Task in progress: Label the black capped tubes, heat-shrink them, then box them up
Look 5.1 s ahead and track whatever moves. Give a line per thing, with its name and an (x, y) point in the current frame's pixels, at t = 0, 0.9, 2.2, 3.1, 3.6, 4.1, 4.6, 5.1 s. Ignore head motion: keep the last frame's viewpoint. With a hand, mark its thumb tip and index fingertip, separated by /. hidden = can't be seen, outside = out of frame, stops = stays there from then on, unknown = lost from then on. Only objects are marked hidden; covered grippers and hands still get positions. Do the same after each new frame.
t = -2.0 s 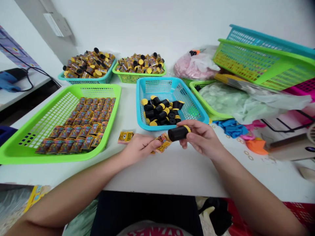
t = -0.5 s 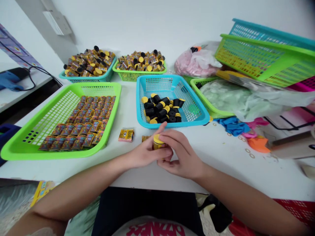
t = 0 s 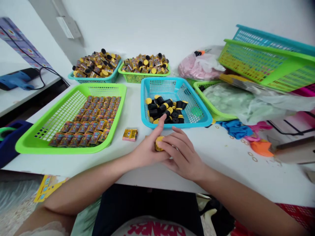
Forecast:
black tube with yellow cap: (159, 144) (102, 102) hidden hidden hidden hidden hidden hidden
yellow printed sleeve label: (158, 148) (102, 104) hidden hidden hidden hidden hidden hidden
black tube with yellow cap: hidden hidden (187, 111) (178, 126) (169, 134) (163, 139) (158, 134) (157, 140)
yellow printed sleeve label: hidden hidden (147, 165) (162, 136) (160, 136) (158, 142) (156, 136) (156, 144)
left hand: (172, 153)/(166, 116) (112, 107)/(109, 103) (148, 186)/(159, 173) (164, 134)/(161, 142) (166, 140)/(168, 130) (166, 146)/(164, 119) (165, 140)/(147, 109) (167, 150)/(156, 116)
right hand: (161, 157)/(157, 145) (179, 119)/(179, 120) (184, 116)/(188, 112) (181, 127)/(179, 119) (171, 143)/(168, 131) (168, 144)/(164, 131) (162, 142)/(163, 131) (154, 154)/(153, 137)

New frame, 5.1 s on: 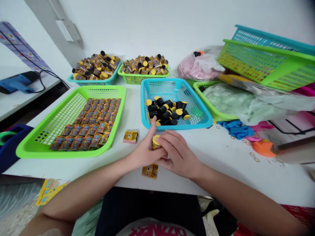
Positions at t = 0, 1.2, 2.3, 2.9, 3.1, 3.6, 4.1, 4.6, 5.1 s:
black tube with yellow cap: (157, 142) (93, 104) hidden hidden hidden hidden hidden hidden hidden
yellow printed sleeve label: (157, 146) (93, 106) hidden hidden hidden hidden hidden hidden hidden
black tube with yellow cap: hidden (176, 112) (186, 112) (171, 136) (169, 135) (168, 135) (163, 142) (161, 145) (156, 148)
yellow printed sleeve label: (150, 171) (150, 171) (154, 163) (158, 139) (158, 137) (158, 137) (157, 143) (160, 149) (156, 151)
left hand: (167, 152)/(156, 118) (106, 107)/(100, 109) (165, 166)/(171, 161) (160, 140)/(162, 139) (162, 140)/(164, 139) (165, 144)/(167, 132) (164, 149)/(161, 117) (164, 152)/(151, 112) (172, 157)/(162, 119)
right hand: (155, 157)/(153, 141) (177, 117)/(178, 111) (188, 118)/(188, 106) (177, 133)/(171, 128) (174, 136)/(170, 127) (173, 136)/(170, 128) (164, 147)/(159, 136) (167, 165)/(158, 139) (159, 157)/(156, 147)

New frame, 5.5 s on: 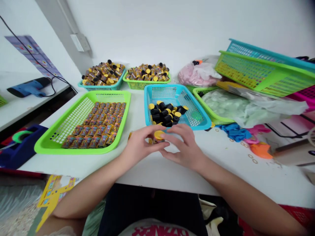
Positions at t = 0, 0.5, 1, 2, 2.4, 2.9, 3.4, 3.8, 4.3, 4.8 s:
black tube with yellow cap: (158, 136) (101, 107) hidden hidden hidden hidden hidden hidden hidden hidden
yellow printed sleeve label: (157, 140) (101, 109) hidden hidden hidden hidden hidden hidden hidden hidden
black tube with yellow cap: hidden (179, 113) (187, 114) (193, 112) (183, 126) (174, 137) (168, 141) (163, 140) (161, 146) (122, 123)
yellow printed sleeve label: hidden hidden (154, 144) (158, 149) (169, 139) (164, 141) (162, 144) (159, 144) (160, 150) (121, 128)
left hand: (166, 144)/(164, 128) (114, 114)/(106, 112) (114, 116)/(112, 114) (156, 148)/(166, 143) (167, 139)/(168, 123) (163, 143)/(164, 122) (171, 149)/(161, 119) (173, 147)/(156, 117) (175, 155)/(170, 125) (138, 126)/(128, 121)
right hand: (164, 144)/(164, 132) (180, 118)/(177, 114) (186, 117)/(189, 111) (191, 118)/(195, 108) (186, 129)/(185, 120) (177, 142)/(175, 131) (171, 146)/(172, 135) (164, 151)/(166, 134) (163, 156)/(160, 142) (182, 111)/(175, 102)

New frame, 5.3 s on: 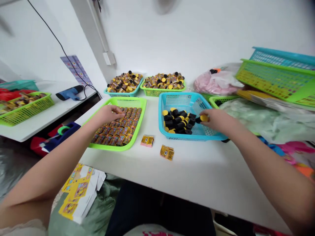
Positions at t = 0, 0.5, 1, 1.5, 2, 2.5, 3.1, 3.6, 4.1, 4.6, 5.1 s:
black tube with yellow cap: (202, 119) (204, 123) (203, 125) (196, 134) (194, 141) (195, 140) (181, 148) (179, 142) (174, 145) (149, 134) (110, 116)
yellow printed sleeve label: (167, 153) (167, 153) (160, 179) (182, 142) (180, 148) (178, 145) (175, 150) (177, 145) (173, 149) (147, 138) (110, 117)
left hand: (127, 116)/(121, 116) (139, 130)/(141, 126) (158, 201)/(169, 188) (188, 144)/(183, 145) (174, 147)/(178, 127) (173, 145)/(173, 123) (182, 157)/(179, 124) (189, 150)/(169, 120) (183, 153)/(176, 129) (154, 139)/(152, 133) (116, 117)/(115, 115)
right hand: (202, 122)/(199, 117) (206, 128)/(205, 120) (207, 130)/(204, 122) (198, 141)/(198, 129) (199, 140)/(191, 134) (197, 143)/(194, 133) (188, 155)/(182, 143) (180, 152)/(181, 138) (175, 153)/(170, 146) (186, 132)/(183, 125) (194, 130)/(190, 127)

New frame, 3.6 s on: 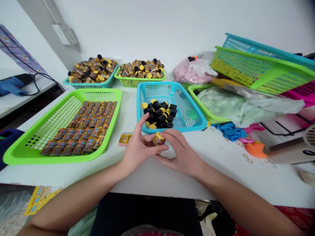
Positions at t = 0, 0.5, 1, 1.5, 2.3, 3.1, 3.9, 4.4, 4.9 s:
black tube with yellow cap: (159, 139) (154, 143) (121, 136) (70, 115) hidden hidden hidden hidden hidden
yellow printed sleeve label: (157, 142) (153, 146) (121, 139) (73, 116) hidden hidden hidden hidden hidden
black tube with yellow cap: hidden hidden hidden (175, 118) (186, 124) (180, 131) (169, 139) (165, 149) (163, 149)
yellow printed sleeve label: hidden hidden (148, 149) (148, 149) hidden (152, 152) (162, 145) (159, 152) (157, 152)
left hand: (169, 147)/(147, 115) (164, 150)/(155, 124) (127, 141)/(124, 133) (80, 115)/(78, 114) (146, 159)/(156, 150) (154, 155)/(161, 148) (161, 149)/(152, 120) (164, 159)/(158, 126) (162, 156)/(155, 125)
right hand: (160, 151)/(160, 135) (155, 152)/(149, 146) (166, 126)/(162, 118) (174, 122)/(171, 119) (187, 126)/(189, 118) (180, 139)/(187, 131) (172, 142)/(184, 145) (169, 154)/(168, 141) (168, 157)/(165, 139)

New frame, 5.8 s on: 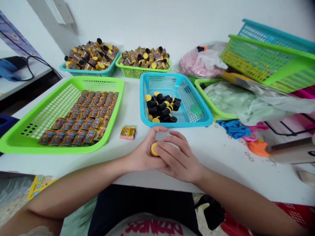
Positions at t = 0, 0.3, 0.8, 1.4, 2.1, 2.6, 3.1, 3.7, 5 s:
black tube with yellow cap: (156, 149) (156, 143) (77, 106) (66, 112) hidden hidden hidden hidden hidden
yellow printed sleeve label: (156, 147) (154, 147) (77, 111) (67, 114) hidden hidden hidden hidden hidden
black tube with yellow cap: hidden hidden (177, 105) (182, 102) (194, 119) (195, 124) (181, 134) (177, 137) (165, 139)
yellow printed sleeve label: hidden hidden (150, 145) (150, 145) (151, 144) (158, 150) (168, 145) (162, 141) (164, 142)
right hand: (158, 163)/(152, 152) (160, 152)/(152, 150) (179, 110)/(174, 104) (183, 104)/(184, 100) (191, 123)/(199, 117) (195, 127)/(205, 126) (186, 134)/(182, 124) (179, 139)/(176, 129) (165, 153)/(165, 136)

